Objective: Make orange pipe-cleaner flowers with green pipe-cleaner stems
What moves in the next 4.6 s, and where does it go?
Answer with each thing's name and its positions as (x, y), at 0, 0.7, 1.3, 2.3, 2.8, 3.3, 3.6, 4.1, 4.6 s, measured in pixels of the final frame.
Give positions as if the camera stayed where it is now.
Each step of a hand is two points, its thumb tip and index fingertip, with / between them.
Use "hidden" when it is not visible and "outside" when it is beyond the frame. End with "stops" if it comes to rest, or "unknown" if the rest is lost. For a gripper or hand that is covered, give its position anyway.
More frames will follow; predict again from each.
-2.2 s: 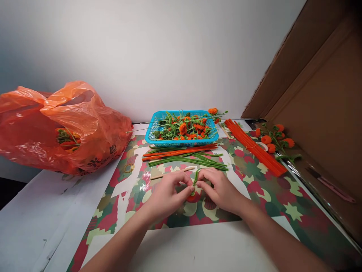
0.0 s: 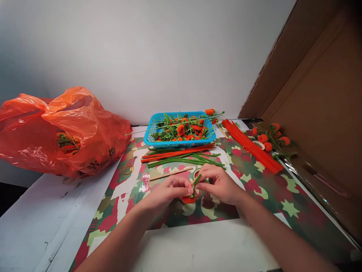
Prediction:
orange pipe-cleaner flower with green stem: (190, 196) (187, 185) (191, 195) (185, 188) (191, 195) (190, 194) (190, 198) (191, 200) (190, 194)
left hand: (196, 192)/(191, 197) (193, 182)/(194, 185) (193, 187)/(191, 190) (192, 182)/(193, 190) (196, 185)/(194, 193) (195, 184)/(193, 192) (197, 188)/(193, 195) (200, 189)/(195, 197) (195, 178)/(197, 187)
right hand: (191, 186)/(194, 191) (195, 178)/(196, 184) (194, 181)/(194, 186) (193, 179)/(197, 186) (195, 183)/(199, 187) (195, 181)/(196, 186) (197, 180)/(192, 182) (193, 184)/(196, 188) (193, 179)/(197, 184)

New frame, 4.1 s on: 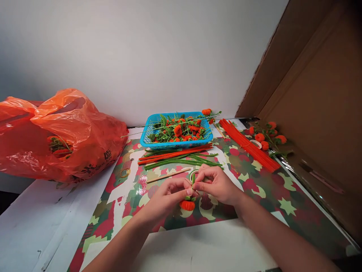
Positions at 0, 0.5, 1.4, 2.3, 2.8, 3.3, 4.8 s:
left hand: (197, 191)/(192, 198) (193, 179)/(194, 189) (196, 190)/(194, 199) (193, 184)/(194, 196) (194, 186)/(192, 193) (195, 183)/(195, 185) (193, 183)/(194, 195)
right hand: (190, 185)/(194, 189) (191, 180)/(195, 185) (191, 189)/(194, 189) (193, 183)/(196, 186) (193, 181)/(194, 185) (194, 176)/(195, 180) (192, 180)/(192, 185)

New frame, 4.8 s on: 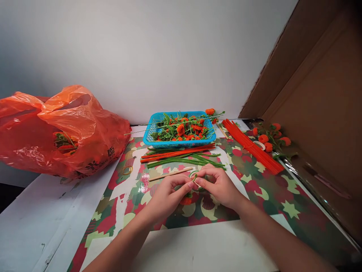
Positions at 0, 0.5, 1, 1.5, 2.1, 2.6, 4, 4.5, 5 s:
orange pipe-cleaner flower with green stem: (187, 199) (187, 188) (182, 206) (182, 202) (182, 206) (180, 208) hidden hidden hidden
roll of green floral tape: (196, 179) (196, 179) (196, 179) (196, 179) (196, 179) (196, 179) (196, 179) (196, 179) (189, 183)
left hand: (196, 183)/(197, 194) (192, 181)/(192, 187) (198, 189)/(196, 198) (192, 185)/(193, 198) (194, 185)/(194, 201) (194, 188)/(193, 205) (191, 184)/(190, 193) (186, 178)/(186, 184) (180, 162)/(183, 165)
right hand: (195, 180)/(194, 184) (195, 179)/(194, 184) (194, 182)/(196, 187) (195, 181)/(192, 184) (194, 181)/(192, 185) (194, 182)/(192, 188) (193, 183)/(192, 188) (194, 179)/(192, 187) (188, 161)/(186, 168)

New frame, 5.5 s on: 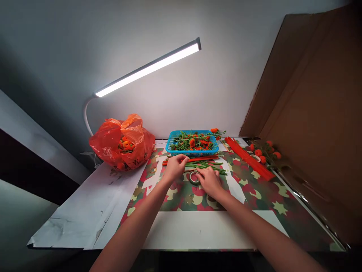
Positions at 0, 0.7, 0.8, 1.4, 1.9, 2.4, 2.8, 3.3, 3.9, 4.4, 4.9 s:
orange pipe-cleaner flower with green stem: (168, 162) (193, 181) (196, 183) (198, 190) (198, 187) (198, 192) (200, 194) (198, 195) (123, 145) (124, 146) (162, 165)
left hand: (189, 158)/(189, 162) (194, 167)/(196, 171) (194, 167)/(197, 172) (193, 174)/(193, 178) (194, 174)/(194, 178) (194, 174)/(194, 180) (196, 178)/(196, 184) (194, 175)/(195, 182) (105, 142)/(108, 143) (115, 133)/(117, 134) (157, 163)/(156, 164)
right hand: (197, 173)/(194, 170) (193, 172)/(190, 179) (193, 173)/(190, 178) (193, 184)/(195, 187) (192, 188)/(194, 188) (195, 178)/(196, 189) (194, 181)/(193, 190) (194, 183)/(189, 193) (208, 168)/(205, 167) (205, 170)/(203, 170) (193, 188)/(193, 173)

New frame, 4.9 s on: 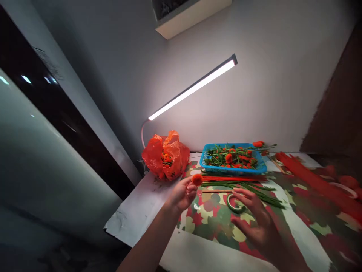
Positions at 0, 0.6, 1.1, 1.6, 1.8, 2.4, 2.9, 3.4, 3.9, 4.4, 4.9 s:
orange pipe-cleaner flower with green stem: (197, 181) (232, 208) (233, 207) (165, 160) (167, 158) hidden hidden hidden hidden hidden hidden
pair of orange pipe cleaners: hidden hidden hidden hidden hidden hidden hidden (229, 176) (222, 171) (236, 205) (231, 216)
left hand: (192, 177)/(191, 179) (235, 207)/(234, 206) (236, 205)/(232, 205) (153, 155)/(153, 155) (167, 159)/(165, 159) (211, 179)/(215, 180) (221, 180)/(223, 178) (219, 175)/(221, 175) (217, 174)/(216, 175) (243, 210)/(234, 218) (239, 219)/(233, 231)
right hand: (234, 217)/(232, 196) (230, 210)/(229, 203) (231, 210)/(229, 203) (239, 206)/(238, 186) (239, 206)/(236, 187) (246, 199)/(240, 187) (258, 192)/(253, 189) (256, 193)/(252, 192) (254, 193)/(251, 190) (260, 185)/(256, 183) (258, 186)/(253, 189)

